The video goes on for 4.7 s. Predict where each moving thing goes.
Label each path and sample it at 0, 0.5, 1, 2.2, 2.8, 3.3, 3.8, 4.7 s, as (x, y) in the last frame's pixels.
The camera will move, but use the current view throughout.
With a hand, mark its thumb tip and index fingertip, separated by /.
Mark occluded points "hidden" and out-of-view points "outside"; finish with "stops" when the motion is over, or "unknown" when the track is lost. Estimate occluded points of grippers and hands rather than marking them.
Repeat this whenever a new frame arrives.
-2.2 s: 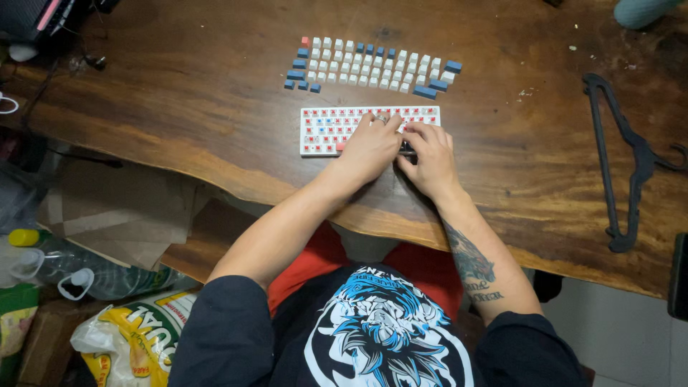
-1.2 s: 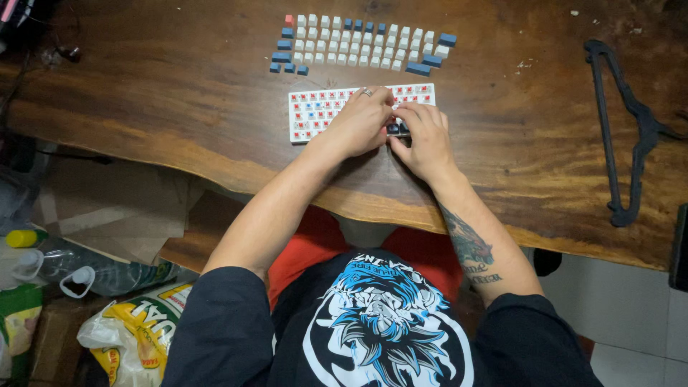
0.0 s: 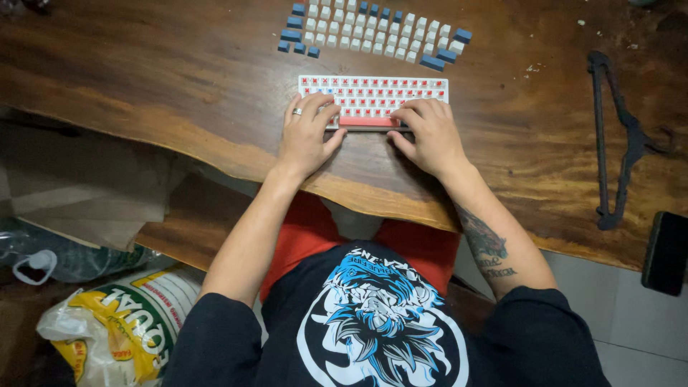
left hand: (342, 134)/(337, 110) (339, 126)/(336, 110) (339, 121)/(338, 111) (344, 127)/(342, 109) (380, 123)/(381, 114) (401, 118)/(400, 115) (401, 118)/(400, 115) (351, 126)/(344, 115)
right hand: (393, 136)/(396, 118) (355, 130)/(357, 116) (351, 121)/(359, 112) (382, 125)/(382, 113) (404, 128)/(410, 115) (408, 128)/(414, 112) (414, 126)/(417, 112) (362, 129)/(362, 111)

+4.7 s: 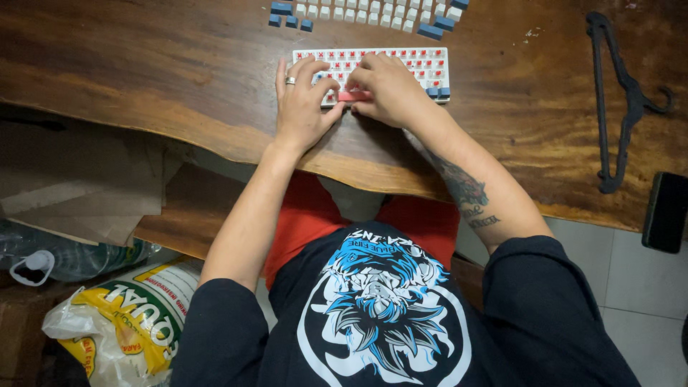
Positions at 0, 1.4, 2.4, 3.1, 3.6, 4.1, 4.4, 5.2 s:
white mechanical keyboard: (371, 76) (371, 76) (371, 76) (371, 76) (371, 76) (373, 81) (365, 94) (362, 98)
coral red spacebar keycap: (367, 97) (367, 96) (388, 100) (385, 99) (379, 104) (379, 104) (379, 104) (356, 116)
left hand: (342, 104)/(334, 92) (356, 105)/(363, 89) (384, 107)/(385, 89) (392, 107)/(387, 85) (357, 111)/(354, 71) (337, 119)/(318, 44) (322, 124)/(309, 52) (329, 128)/(322, 112)
right hand: (354, 107)/(353, 87) (383, 109)/(384, 89) (392, 108)/(398, 97) (390, 106)/(397, 93) (405, 113)/(406, 84) (412, 116)/(428, 59) (405, 129)/(419, 76) (343, 131)/(345, 114)

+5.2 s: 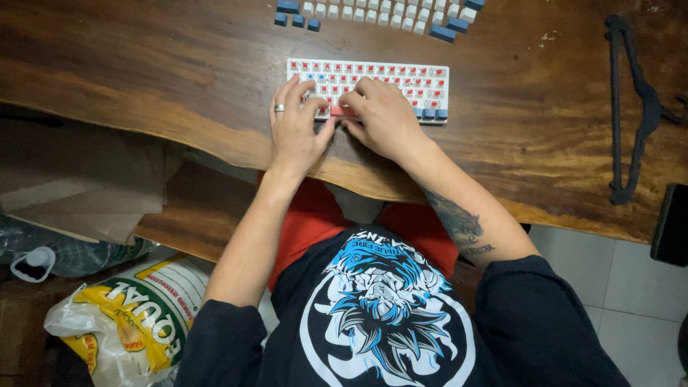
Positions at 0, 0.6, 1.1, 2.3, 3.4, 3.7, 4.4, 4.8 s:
left hand: (332, 119)/(324, 104) (332, 117)/(324, 108) (330, 117)/(324, 108) (332, 117)/(329, 98) (340, 116)/(333, 90) (336, 120)/(337, 100) (341, 117)/(336, 101) (354, 127)/(351, 93)
right hand: (346, 124)/(348, 106) (337, 113)/(343, 105) (335, 114)/(343, 98) (334, 111)/(345, 97) (363, 124)/(361, 102) (355, 115)/(360, 107) (351, 119)/(358, 102) (370, 124)/(372, 102)

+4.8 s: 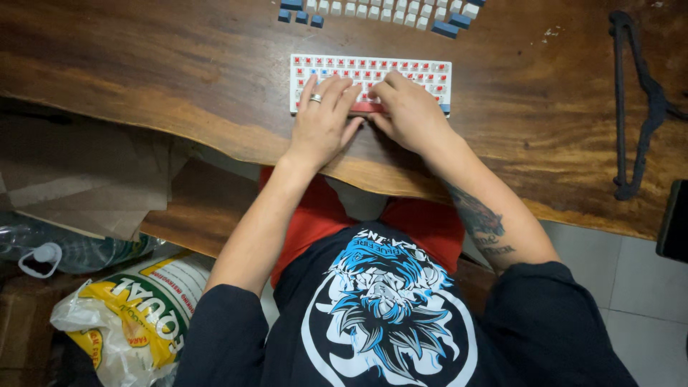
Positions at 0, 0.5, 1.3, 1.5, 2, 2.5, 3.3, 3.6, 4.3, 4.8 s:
coral red spacebar keycap: (364, 108) (369, 108) (370, 107) (370, 107) (370, 107) (364, 106) (365, 107) (364, 106) (360, 80) (369, 67)
left hand: (358, 122)/(356, 88) (385, 117)/(386, 98) (387, 101)/(383, 94) (386, 101)/(381, 94) (352, 117)/(350, 83) (340, 116)/(341, 96) (348, 114)/(345, 105) (349, 118)/(346, 102) (341, 90)/(339, 77) (338, 74)/(335, 60)
right hand: (374, 119)/(376, 96) (393, 120)/(398, 107) (391, 110)/(400, 91) (394, 107)/(399, 92) (391, 120)/(397, 99) (361, 116)/(364, 101) (362, 121)/(368, 100) (360, 120)/(367, 100) (386, 89)/(386, 71) (397, 76)/(398, 61)

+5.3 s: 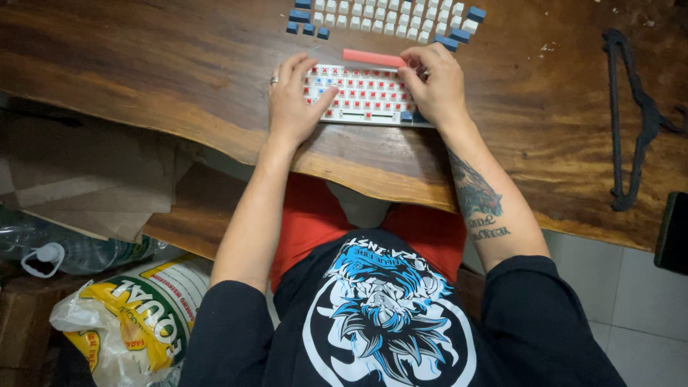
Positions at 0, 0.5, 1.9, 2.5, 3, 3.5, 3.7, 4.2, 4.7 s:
coral red spacebar keycap: (375, 59) (366, 42) (364, 37) (374, 41) stops
left hand: (334, 91)/(315, 63) (341, 99)/(320, 68) (339, 96)/(321, 68) (340, 95)/(321, 66) (385, 115)/(383, 91) (405, 126)/(409, 107) (405, 129)/(408, 113) (404, 132)/(403, 117) (405, 136)/(403, 121)
right hand: (403, 69)/(406, 58) (393, 54)/(396, 43) (388, 47)/(392, 37) (396, 37)/(400, 22) (441, 78)/(442, 68) (415, 127)/(418, 109) (414, 130)/(419, 114) (414, 135)/(418, 118) (411, 138)/(419, 119)

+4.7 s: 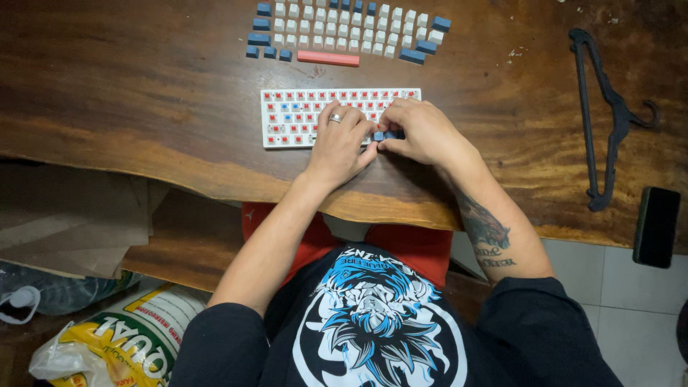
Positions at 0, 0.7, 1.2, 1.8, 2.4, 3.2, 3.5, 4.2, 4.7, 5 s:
white mechanical keyboard: (342, 117) (350, 111) (346, 134) stops
left hand: (375, 146)/(372, 132) (368, 141)/(371, 71) (363, 164)/(368, 110) (366, 167)/(368, 152) (368, 166)/(368, 149) (367, 167)/(370, 147) (367, 165)/(371, 146) (367, 159)/(365, 140) (360, 164)/(347, 112) (358, 166)/(347, 114)
right hand: (382, 147)/(388, 128) (411, 139)/(423, 97) (409, 167)/(416, 137) (379, 167)/(381, 151) (378, 166)/(382, 151) (377, 167)/(381, 150) (378, 165)/(381, 149) (377, 161)/(382, 144) (376, 163)/(376, 147) (376, 165)/(373, 149)

